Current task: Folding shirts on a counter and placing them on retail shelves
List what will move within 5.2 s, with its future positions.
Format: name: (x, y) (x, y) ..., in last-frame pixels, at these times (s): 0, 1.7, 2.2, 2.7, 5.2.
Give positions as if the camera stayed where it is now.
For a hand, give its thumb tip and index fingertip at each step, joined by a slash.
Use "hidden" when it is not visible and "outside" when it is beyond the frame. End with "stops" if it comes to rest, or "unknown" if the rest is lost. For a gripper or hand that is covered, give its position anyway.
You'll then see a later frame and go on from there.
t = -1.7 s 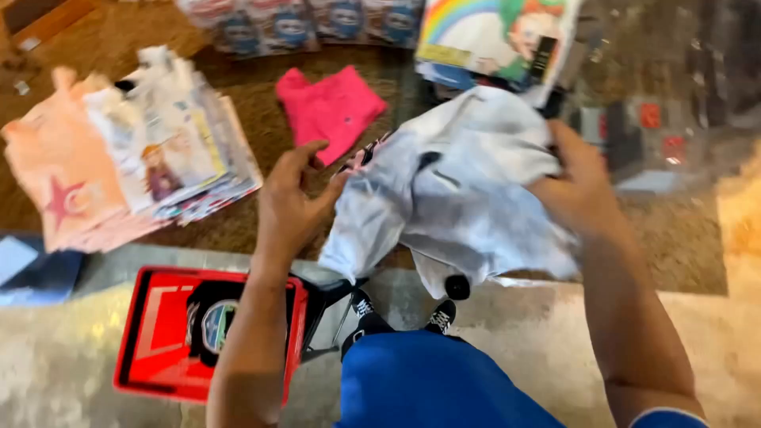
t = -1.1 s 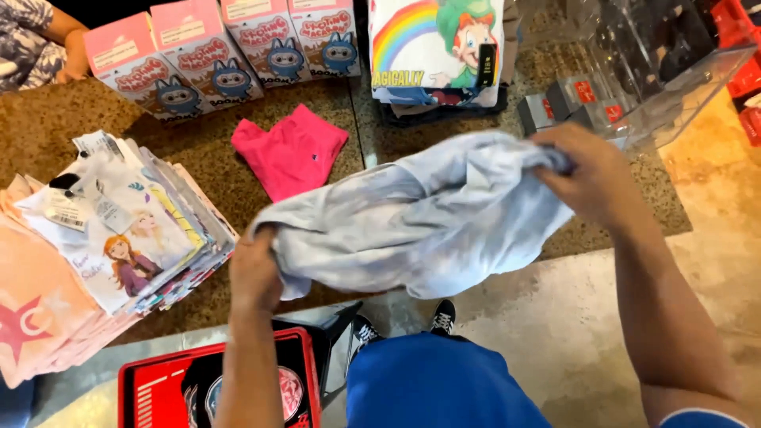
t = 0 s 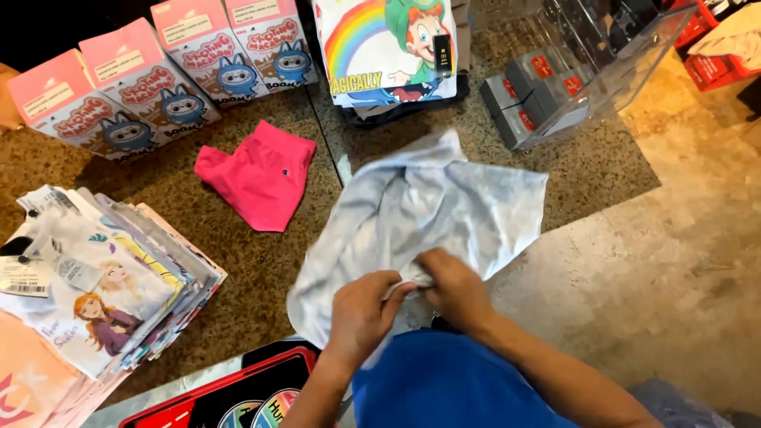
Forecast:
light blue tie-dye Stitch T-shirt: (416, 232) (375, 183) (398, 225) (384, 221) (305, 126)
left hand: (411, 287)/(400, 281) (61, 235)/(100, 181) (242, 381)/(269, 333) (292, 347)/(297, 324) outside
right hand: (422, 286)/(418, 263) (601, 22)/(566, 9) (590, 197)/(580, 202) (554, 202)/(547, 198) unknown

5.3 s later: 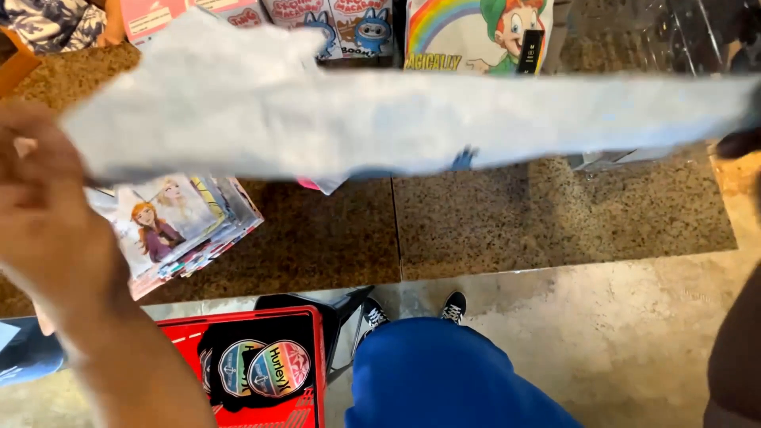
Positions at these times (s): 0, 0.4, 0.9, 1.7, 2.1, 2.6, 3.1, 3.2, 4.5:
light blue tie-dye Stitch T-shirt: (380, 119) (412, 194) stops
left hand: (61, 136)/(59, 136) (273, 263)/(264, 251) (271, 272)/(259, 261) (270, 280)/(259, 263) (314, 255)/(296, 233) (340, 252)/(305, 220) (377, 243)/(356, 206) (372, 245)/(346, 208) (296, 291)/(300, 280)
right hand: (738, 103)/(728, 97) (561, 218)/(575, 212) (560, 225)/(572, 225) (576, 235)/(580, 240) (532, 224)/(556, 190) (481, 229)/(507, 192) (413, 245)/(428, 205) (436, 243)/(456, 202) (369, 271)/(362, 262)

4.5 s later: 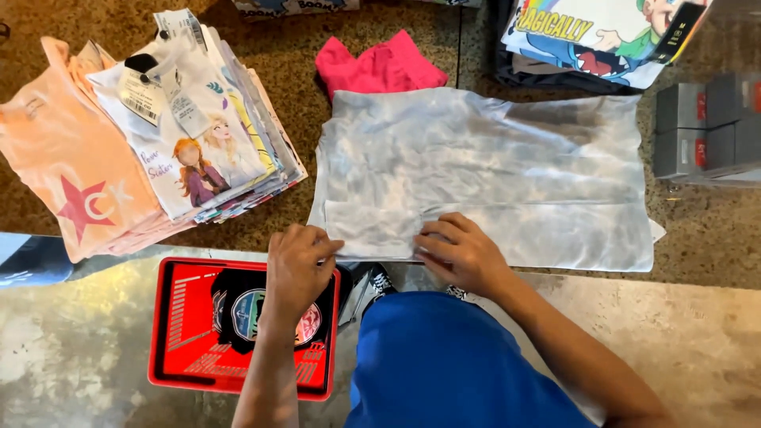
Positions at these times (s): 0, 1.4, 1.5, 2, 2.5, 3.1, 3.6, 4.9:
light blue tie-dye Stitch T-shirt: (482, 181) (476, 191) (478, 190) (476, 194) (498, 210) (495, 209) (496, 208) (501, 205)
left hand: (334, 259)/(341, 249) (361, 124)/(357, 100) (364, 119)/(356, 82) (360, 103)/(353, 104) (343, 153)/(343, 137) (360, 214)/(359, 199) (325, 177)/(343, 155) (372, 215)/(374, 195)
right hand: (419, 254)/(415, 243) (590, 127)/(604, 112) (591, 127)/(604, 112) (611, 127)/(611, 103) (662, 182)/(658, 167) (634, 202)/(627, 191) (441, 175)/(449, 158) (404, 193)/(401, 162)

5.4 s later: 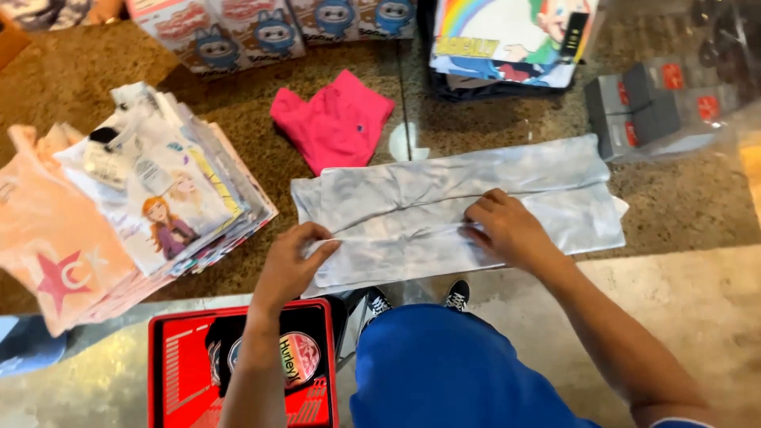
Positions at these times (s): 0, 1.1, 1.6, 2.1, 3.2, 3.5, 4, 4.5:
light blue tie-dye Stitch T-shirt: (458, 214) (466, 212) (466, 212) (466, 212) (444, 217) (447, 215) (426, 227) (346, 232)
left hand: (338, 246)/(332, 240) (347, 208)/(343, 193) (419, 200)/(413, 198) (433, 193)/(415, 159) (400, 223)/(373, 179) (428, 229)/(409, 186) (390, 218)/(381, 192) (320, 228)/(312, 223)
right hand: (467, 232)/(470, 220) (547, 194)/(554, 168) (497, 183)/(534, 150) (522, 183)/(549, 158) (587, 182)/(605, 180) (563, 179)/(596, 180) (527, 173)/(535, 164) (372, 223)/(371, 189)

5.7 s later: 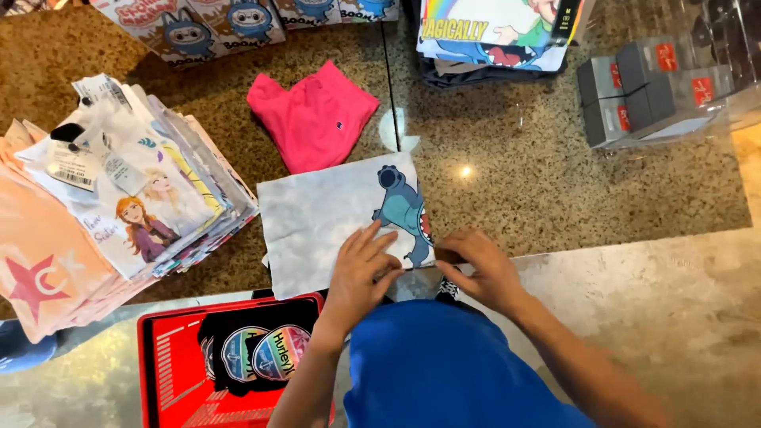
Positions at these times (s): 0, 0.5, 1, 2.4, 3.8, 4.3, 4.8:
light blue tie-dye Stitch T-shirt: (345, 224) (340, 225) (331, 230) (347, 231) (537, 45) outside outside
left hand: (406, 272)/(399, 266) (396, 255)/(389, 256) (373, 225)/(366, 195) (310, 303)/(299, 286) outside outside (527, 225)/(518, 210)
right hand: (435, 266)/(437, 247) (417, 256)/(416, 235) (390, 230)/(382, 195) (333, 282)/(281, 261) outside outside (536, 253)/(537, 230)

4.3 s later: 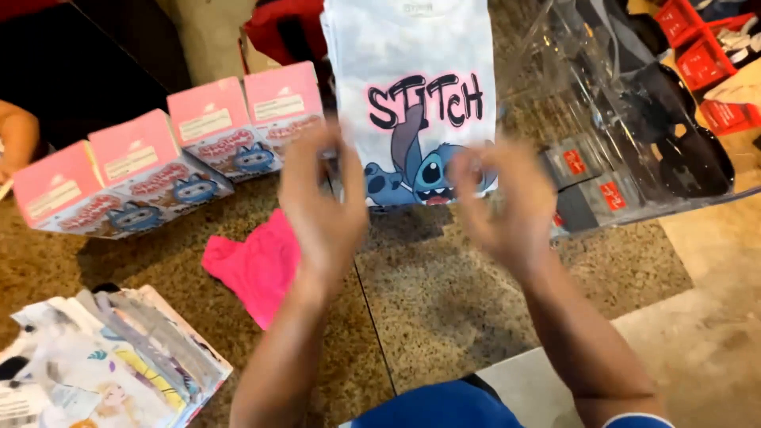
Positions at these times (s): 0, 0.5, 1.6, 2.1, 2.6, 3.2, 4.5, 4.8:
stack of folded shirts with white Frozen tee on top: (101, 369) (101, 369) (94, 374) (94, 374) (203, 399) outside outside outside
left hand: (358, 153)/(345, 129) outside outside outside outside outside/(213, 419) outside outside
right hand: (462, 181)/(470, 166) outside/(491, 390) (121, 365)/(183, 328) (125, 382)/(170, 346) (248, 401)/(271, 353) (255, 383)/(259, 368) outside outside

